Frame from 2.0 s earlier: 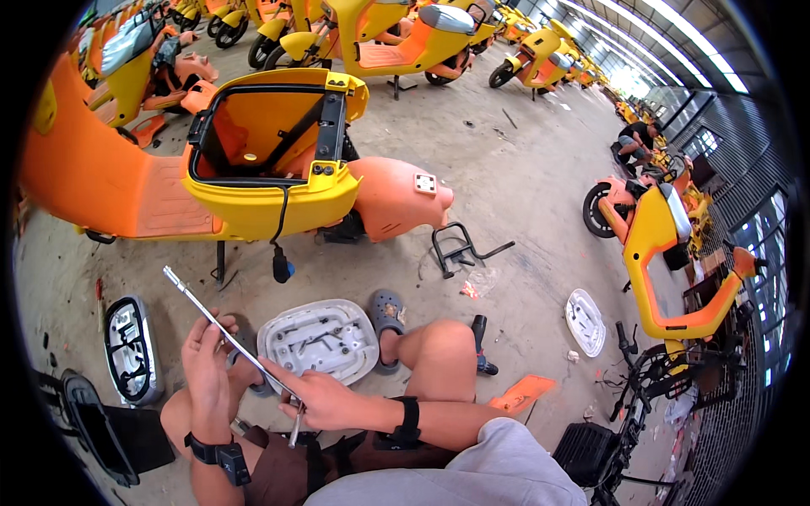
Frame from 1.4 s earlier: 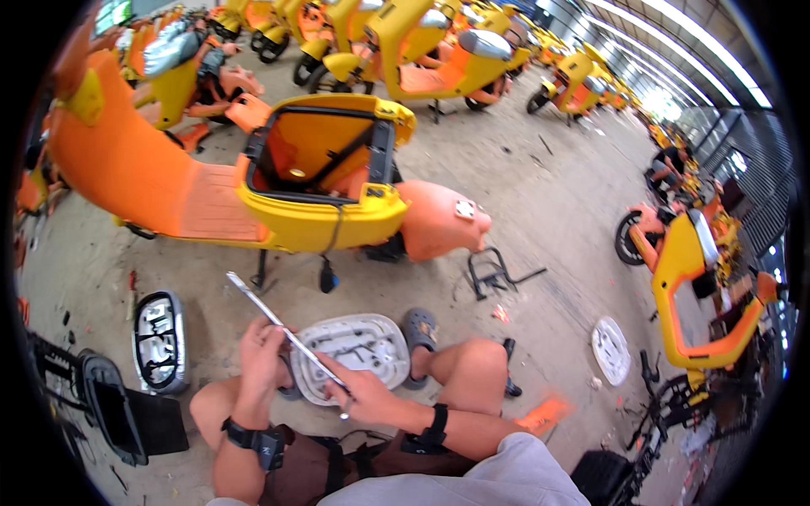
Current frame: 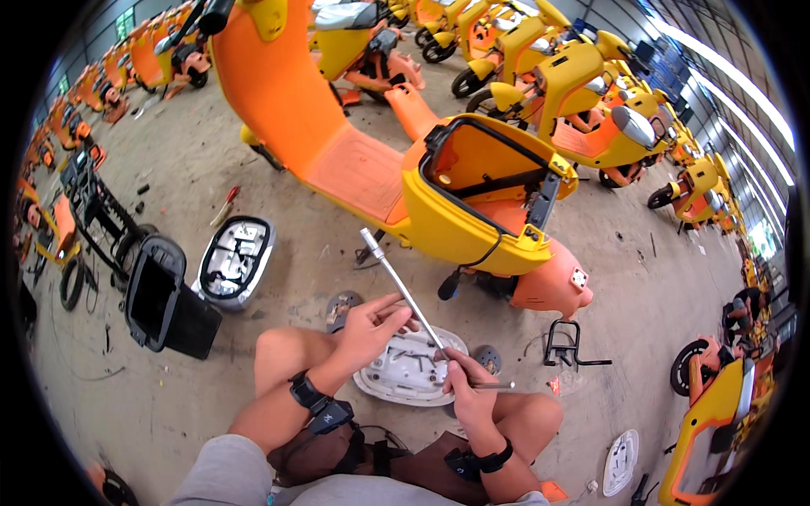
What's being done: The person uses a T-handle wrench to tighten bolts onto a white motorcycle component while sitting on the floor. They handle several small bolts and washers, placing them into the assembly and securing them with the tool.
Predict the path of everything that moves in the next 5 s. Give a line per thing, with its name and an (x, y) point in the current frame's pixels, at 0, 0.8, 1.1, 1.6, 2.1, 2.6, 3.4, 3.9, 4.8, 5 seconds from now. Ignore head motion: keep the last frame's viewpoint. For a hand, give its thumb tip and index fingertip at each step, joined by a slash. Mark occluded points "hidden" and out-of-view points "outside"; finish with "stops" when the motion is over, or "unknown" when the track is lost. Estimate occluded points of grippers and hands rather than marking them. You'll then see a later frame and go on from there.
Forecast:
silver T-handle wrench: (411, 305) (410, 313) (449, 306) (462, 314) (457, 320) (461, 322) (463, 360) (459, 352) (489, 371) (494, 372)
left hand: (406, 311)/(411, 298) (414, 337)/(417, 314) (421, 357)/(429, 331) (429, 384)/(444, 346) (416, 406)/(427, 375) (406, 393)/(415, 373) (402, 411)/(384, 397) (421, 402)/(391, 403) (473, 417)/(448, 429) (478, 428)/(447, 437)
right hand: (448, 366)/(444, 351) (406, 392)/(415, 359) (447, 371)/(428, 364) (437, 372)/(432, 355) (430, 373)/(436, 359) (432, 372)/(435, 363) (484, 346)/(478, 336) (485, 346)/(482, 329) (478, 366)/(520, 333) (478, 367)/(524, 335)

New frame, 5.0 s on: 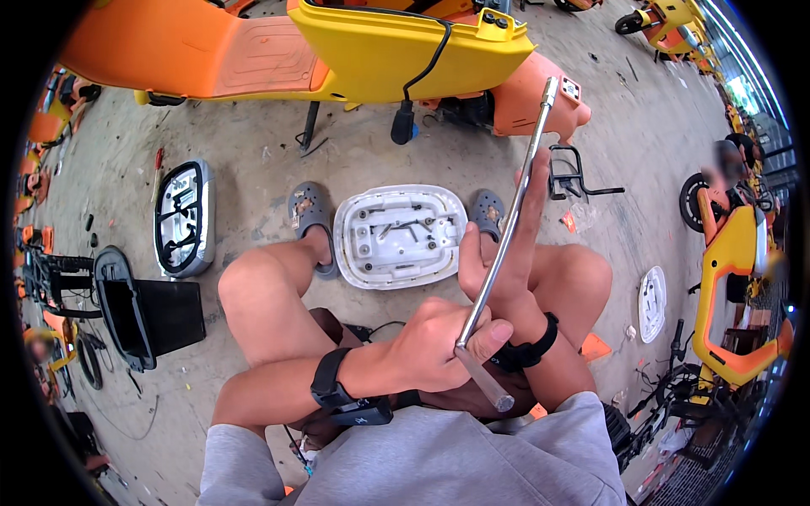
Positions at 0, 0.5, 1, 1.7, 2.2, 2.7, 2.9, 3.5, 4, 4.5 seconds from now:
silver T-handle wrench: (509, 231) (510, 221) (492, 221) (430, 241) (431, 221) (429, 213) (438, 196) (461, 183) (467, 173) (482, 175)
left hand: (508, 329)/(468, 346) (490, 317)/(455, 325) (481, 299)/(447, 304) (429, 268)/(408, 271) (417, 257)/(407, 256) (397, 260)/(401, 253) (399, 266)/(410, 251) (419, 278)/(426, 256) (423, 288)/(420, 274) (421, 292)/(417, 277)
right hand: (482, 227)/(539, 163) (495, 203)/(549, 146) (490, 200)/(532, 146) (467, 213)/(450, 206) (438, 250)/(441, 226) (414, 228)/(427, 209) (424, 225)/(439, 203) (448, 200)/(462, 180) (456, 189)/(469, 175) (466, 198)/(484, 183)

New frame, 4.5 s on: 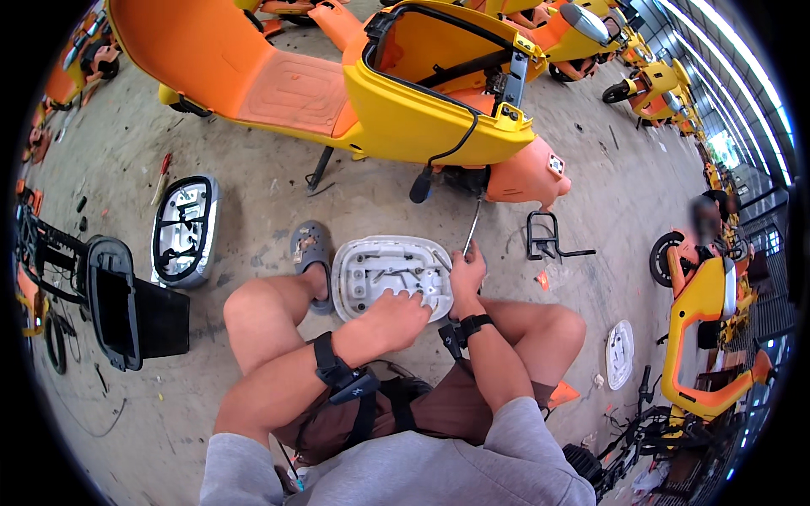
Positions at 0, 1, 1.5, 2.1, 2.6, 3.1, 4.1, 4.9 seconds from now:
silver T-handle wrench: (471, 234) (471, 211) (479, 227) (435, 282) (418, 270) (379, 271) stops
left hand: (416, 329)/(413, 316) (406, 314)/(397, 303) (443, 259)/(446, 237) (454, 296)/(421, 303) (413, 282)/(388, 287) (376, 278)/(362, 273) (364, 277)/(358, 274) (363, 277)/(358, 273)
right hand: (455, 253)/(471, 241) (467, 217)/(468, 203) (485, 228)/(481, 210) (441, 280)/(430, 272) (455, 258)/(452, 236) (400, 278)/(394, 267) stops

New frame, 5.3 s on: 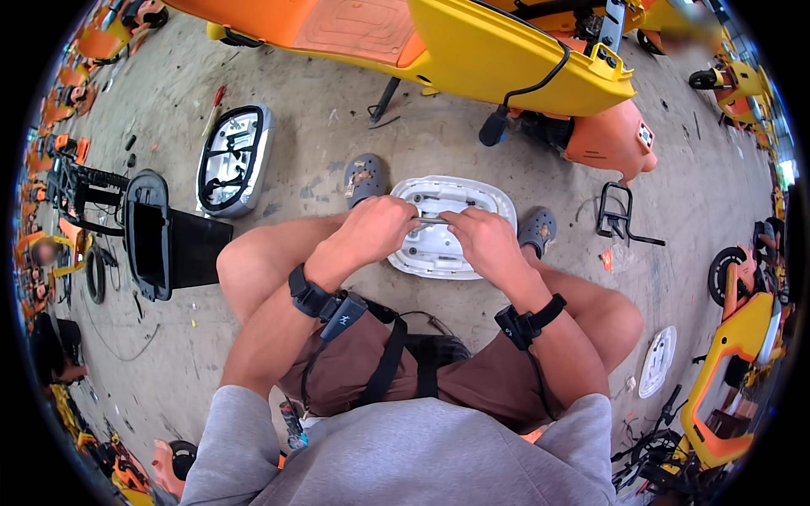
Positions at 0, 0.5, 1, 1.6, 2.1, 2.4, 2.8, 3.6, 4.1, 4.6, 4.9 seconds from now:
silver T-handle wrench: (430, 220) (429, 221) (426, 222) (427, 223) (433, 217) (394, 214) (392, 212) (411, 215) (416, 223) (409, 232) (420, 222)
left hand: (414, 224)/(409, 221) (413, 225)/(406, 223) (415, 230)/(403, 230) (430, 226)/(419, 217) (425, 218)/(417, 206) (398, 192)/(397, 186) (396, 193)/(387, 168) (401, 214)/(406, 192) (411, 230)/(397, 203) (408, 220)/(410, 174) (410, 224)/(394, 228)
right hand: (454, 230)/(447, 217) (453, 232)/(447, 219) (446, 235)/(433, 220) (441, 228)/(464, 184) (421, 237)/(458, 204) (386, 259)/(405, 210) (377, 248)/(403, 204) (417, 256)/(413, 210) (448, 218)/(435, 190) (405, 258)/(416, 215) (440, 228)/(434, 207)

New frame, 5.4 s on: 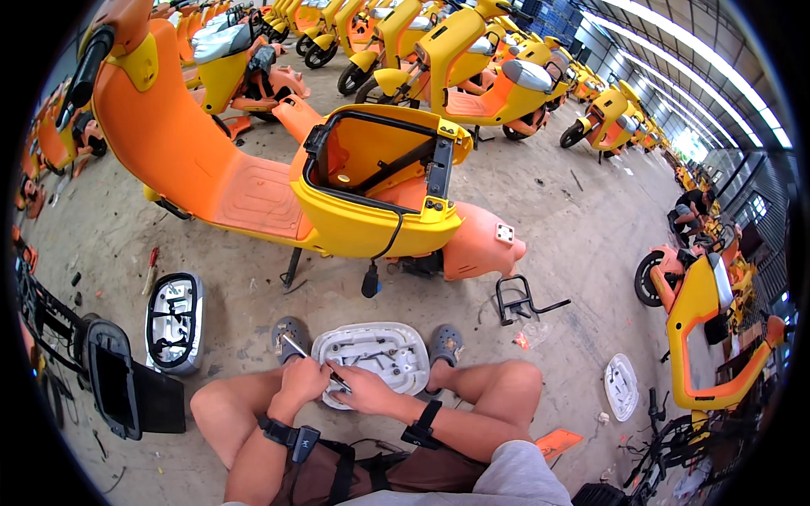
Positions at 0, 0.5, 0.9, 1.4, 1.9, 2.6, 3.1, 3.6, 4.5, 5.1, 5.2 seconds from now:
right hand: (340, 390)/(331, 363) (352, 365)/(344, 348) (339, 387)/(337, 358) (343, 390)/(337, 370) (350, 369)/(341, 350) (352, 370)/(344, 358) (338, 394)/(340, 374) (352, 374)/(343, 361) (348, 371)/(339, 360) (352, 379)/(339, 368) (354, 375)/(342, 364)

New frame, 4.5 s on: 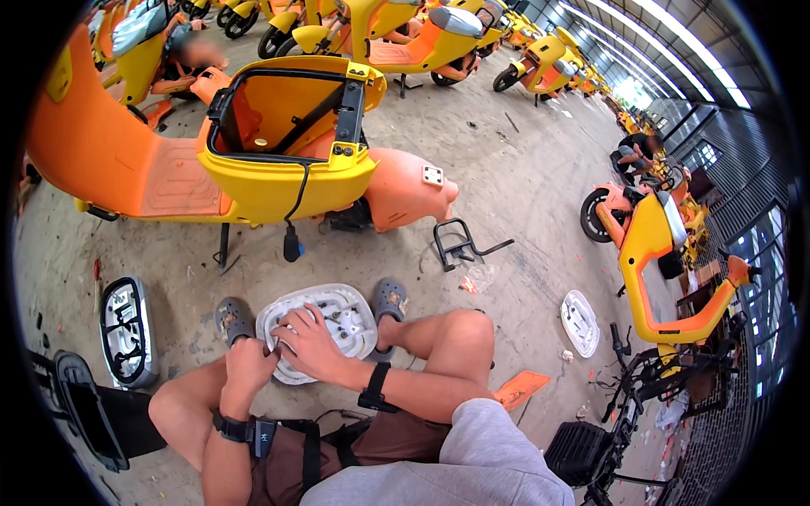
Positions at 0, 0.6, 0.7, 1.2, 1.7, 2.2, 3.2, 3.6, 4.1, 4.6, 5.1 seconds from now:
right hand: (288, 345)/(276, 335) (295, 353)/(280, 343) (296, 348)/(282, 339) (286, 362)/(277, 346) (296, 348)/(276, 330) (290, 366)/(283, 352) (287, 359)/(287, 352) (287, 350)/(278, 335) (289, 360)/(266, 333) (286, 351)/(277, 335) (292, 352)/(274, 340)

